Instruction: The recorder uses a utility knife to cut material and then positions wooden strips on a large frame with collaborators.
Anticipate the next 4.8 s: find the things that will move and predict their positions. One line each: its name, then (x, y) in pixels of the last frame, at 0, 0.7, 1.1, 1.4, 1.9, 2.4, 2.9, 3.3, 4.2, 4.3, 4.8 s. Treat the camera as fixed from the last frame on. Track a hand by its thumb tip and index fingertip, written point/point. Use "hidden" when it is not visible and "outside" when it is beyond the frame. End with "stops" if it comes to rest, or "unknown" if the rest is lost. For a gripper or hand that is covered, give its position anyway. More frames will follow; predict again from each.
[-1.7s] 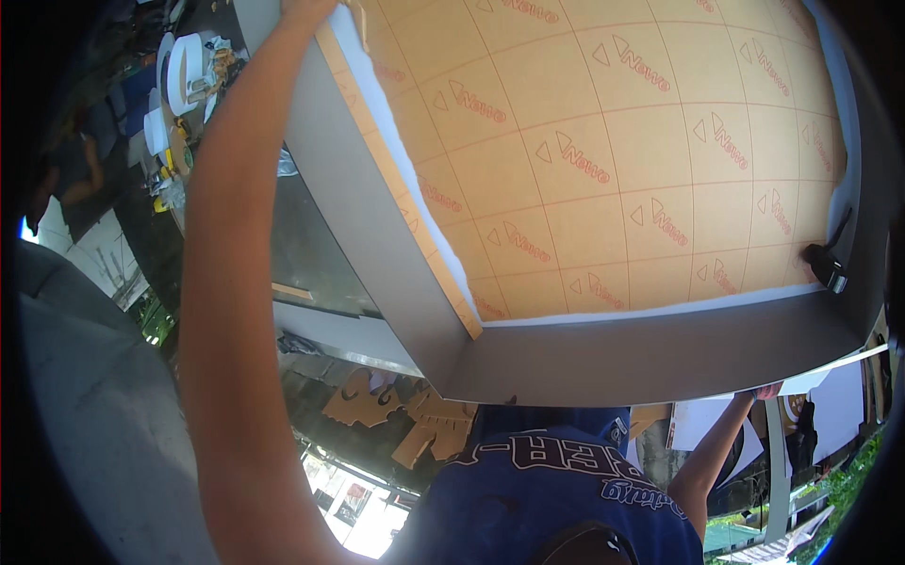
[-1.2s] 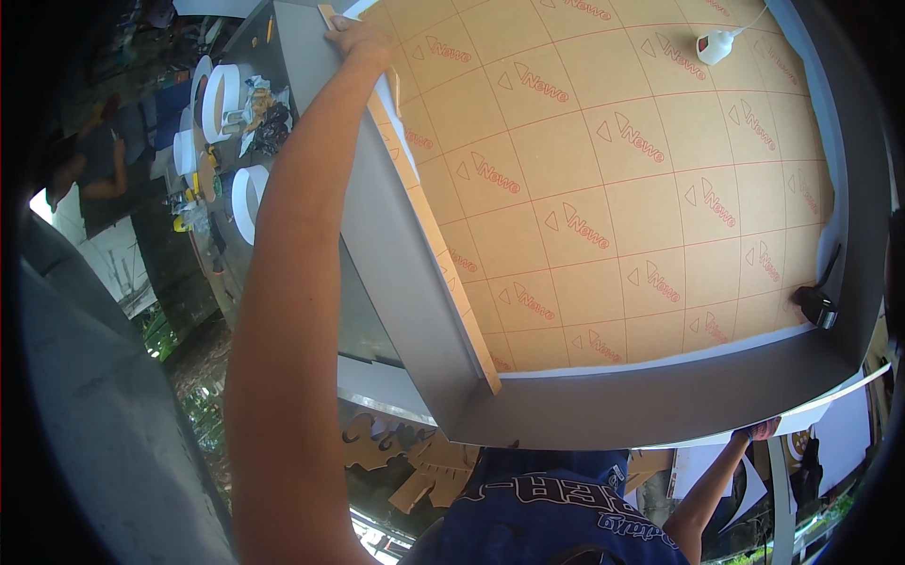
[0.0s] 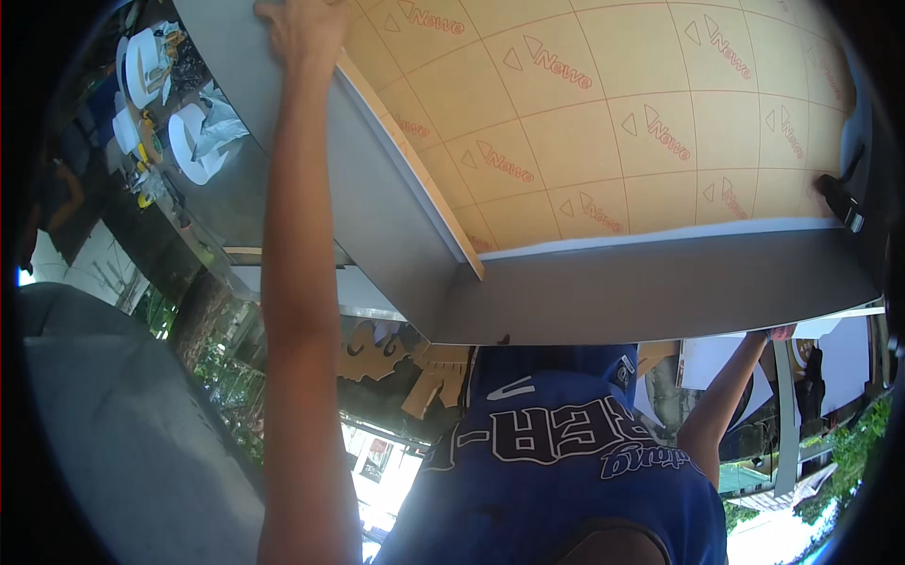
long tan paper-backed strip: (365, 88) (374, 155) (305, 105) (275, 108) hidden hidden (550, 179) (709, 317) (749, 522) (750, 523) (739, 528)
long tan paper-backed strip: (841, 315) (819, 305) (822, 298) (816, 284) (817, 285) (823, 291) (796, 271) (801, 384) (759, 499) stops
left hand: (325, 7)/outside (362, 111)/(300, 77) (328, 134)/(270, 98) (315, 190)/(275, 150) unknown
right hand: (780, 285)/(795, 298) (779, 278)/(787, 285) (784, 287)/(783, 286) (788, 275)/(770, 282) (788, 272)/(773, 279) (786, 279)/(771, 284) (754, 262)/(751, 269) (782, 351)/(794, 332) unknown

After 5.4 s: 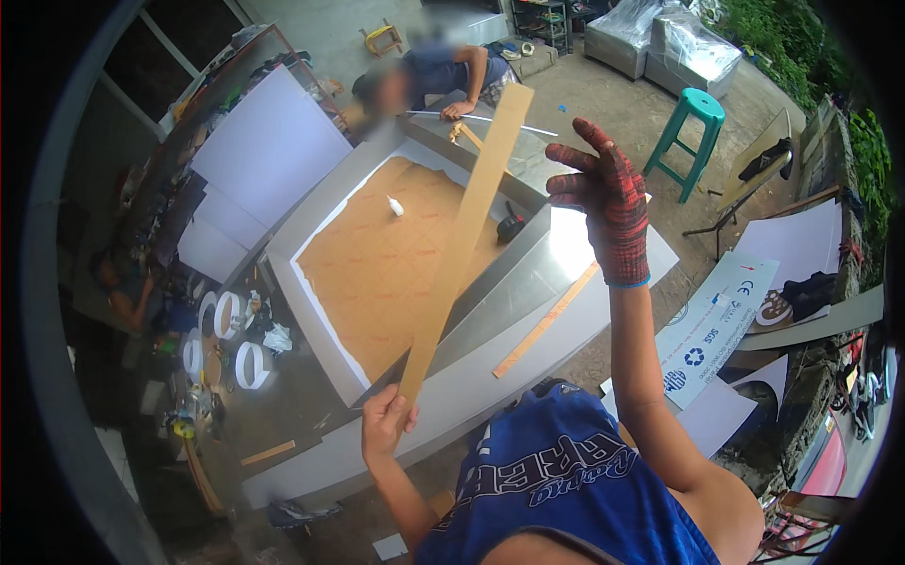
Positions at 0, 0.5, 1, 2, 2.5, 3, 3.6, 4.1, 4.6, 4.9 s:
long tan paper-backed strip: (447, 282) (342, 375) (374, 390) (405, 356) (451, 354) (477, 361) (508, 337) (492, 347) (461, 299) (472, 306)
left hand: (399, 391)/(413, 385) (261, 370)/(265, 360) (274, 402)/(278, 406) (303, 391)/(320, 395) (302, 417)/(318, 405) (301, 431)/(302, 417) (304, 412)/(311, 363) (339, 371)/(337, 372) (363, 370)/(360, 364) (372, 394)/(378, 391)
right hand: (608, 147)/(570, 136) (491, 351)/(476, 348) (518, 359)/(487, 350) (539, 294)/(517, 275) (624, 254)/(613, 252) (701, 243)/(695, 236) (670, 297)/(676, 294) (675, 275)/(671, 270) (577, 182)/(587, 182) (562, 196)/(569, 195)

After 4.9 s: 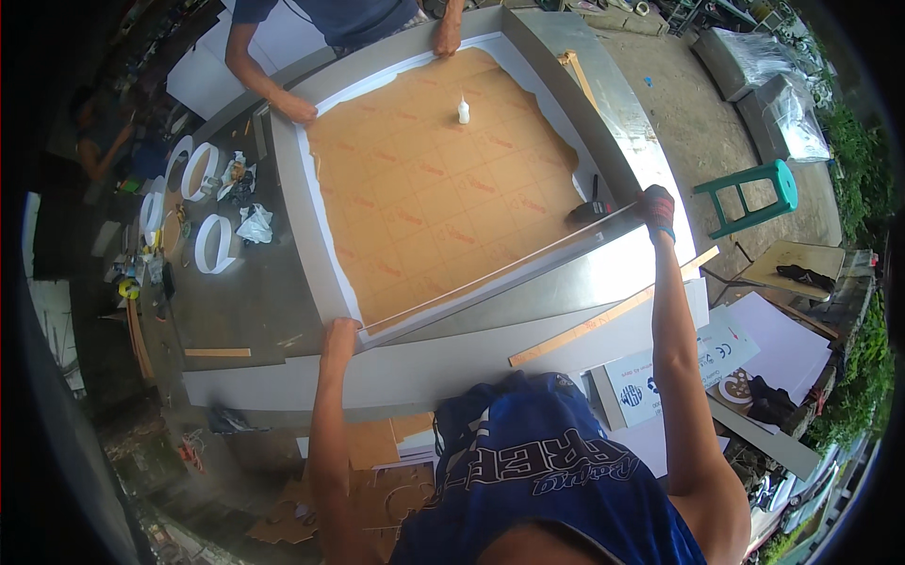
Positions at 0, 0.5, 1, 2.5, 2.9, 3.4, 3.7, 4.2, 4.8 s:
long tan paper-backed strip: (502, 271) (507, 271) (497, 282) (468, 309) (489, 290) (500, 283) (502, 283) (499, 286) (497, 209)
left hand: (352, 329)/(358, 325) (350, 341)/(352, 343) (354, 345)/(352, 348) (334, 372)/(340, 367) (349, 355)/(355, 353) (357, 351)/(363, 350) (369, 342)/(370, 346) (398, 346)/(395, 342) (402, 306)/(389, 311)
right hand: (639, 196)/(645, 198) (628, 212)/(628, 211) (622, 218)/(622, 217) (614, 238)/(623, 234) (618, 227)/(618, 229) (621, 222)/(625, 218) (620, 213)/(624, 215) (607, 227)/(611, 223) (656, 130)/(659, 103)

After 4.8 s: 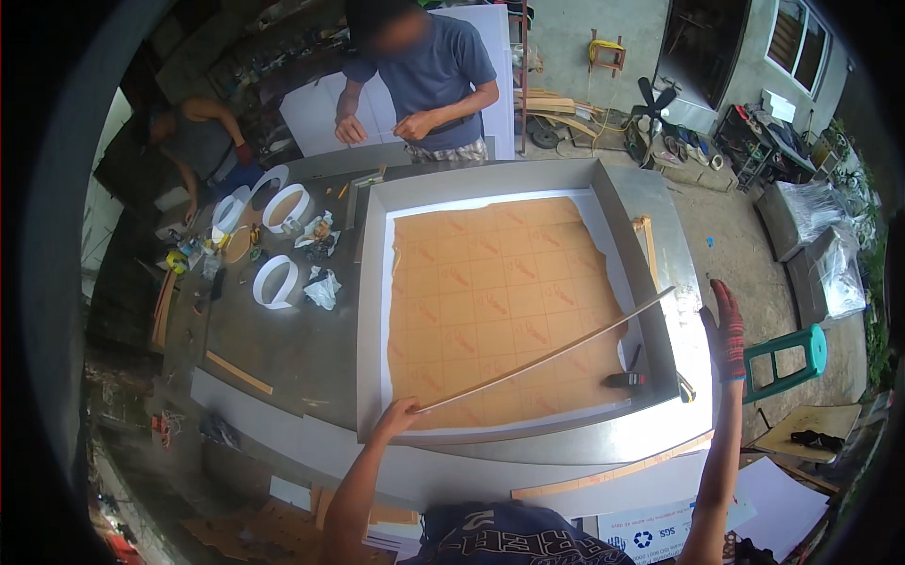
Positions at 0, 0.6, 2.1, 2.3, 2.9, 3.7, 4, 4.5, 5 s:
long tan paper-backed strip: (544, 359) (426, 254) (362, 290) stops
long tan paper-backed strip: (622, 470) (622, 470) (622, 470) (622, 470) (622, 470) (590, 477) (449, 496) (391, 486) (442, 478)
left hand: (430, 414)/(416, 413) (411, 354)/(400, 353) (348, 378)/(329, 383) (353, 458)/(343, 472) (414, 464)/(385, 482) (356, 476)/(347, 476) (331, 442)/(324, 439) (286, 375)/(279, 388) (283, 379)/(272, 386)
right hand: (702, 314)/(711, 288) (650, 486)/(668, 482) (607, 517)/(622, 516) (606, 500)/(604, 503) (583, 482)/(593, 478) (543, 474)/(543, 467) (426, 481)/(430, 475) (367, 497)/(372, 493) (393, 473)/(397, 473)

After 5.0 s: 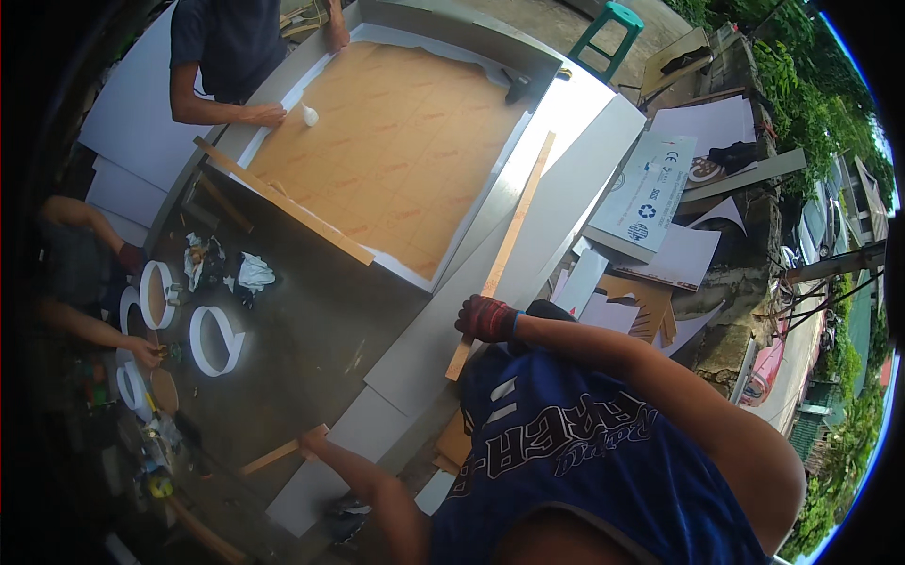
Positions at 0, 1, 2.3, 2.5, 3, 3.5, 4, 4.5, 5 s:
long tan paper-backed strip: (505, 251) (495, 246) (516, 153) (499, 154) (501, 153) (490, 172) (487, 175) (493, 166) (494, 169)
short tan strip: (283, 451) (355, 370) (383, 341) stops
left hand: (312, 429)/(315, 446) (391, 432)/(377, 433) (482, 281)/(481, 269) (440, 273)/(440, 265) (443, 267)/(448, 245) (453, 265)/(457, 241) (456, 259)/(461, 239) (445, 265)/(453, 248) (445, 268)/(453, 249)
right hand: (467, 333)/(469, 329) (484, 247)/(501, 245) (526, 108)/(534, 121) (502, 127)/(516, 137) (516, 133)/(530, 144) (549, 107)/(553, 113) (560, 110)/(562, 120) (576, 117)/(576, 117) (537, 87)/(531, 87)

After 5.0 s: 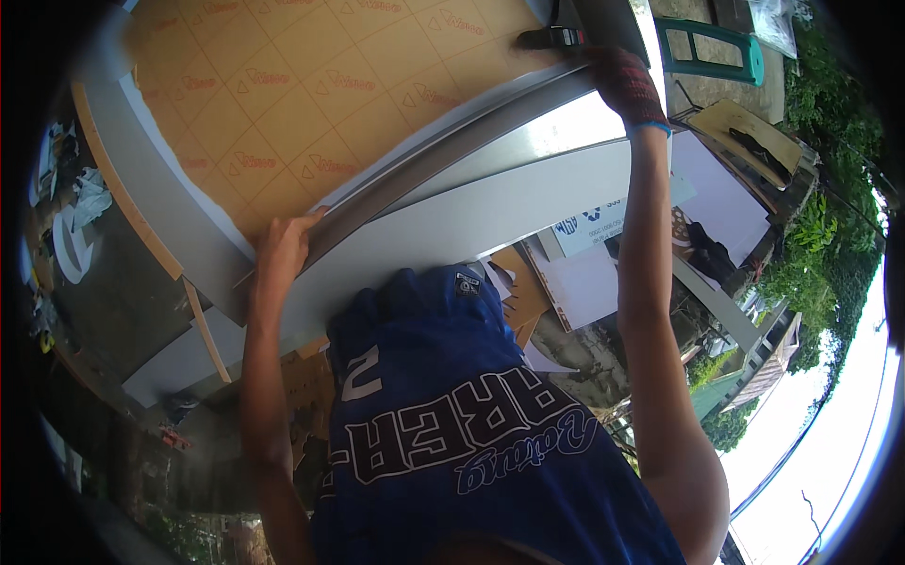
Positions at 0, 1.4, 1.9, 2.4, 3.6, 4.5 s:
long tan paper-backed strip: (424, 141) (407, 167) (383, 165) (385, 181) (416, 164) (419, 150)
left hand: (296, 236)/(318, 209) (248, 288)/(260, 268) (236, 305)/(237, 286) (248, 320)/(247, 307) (264, 298)/(266, 294) (270, 268)/(272, 259)

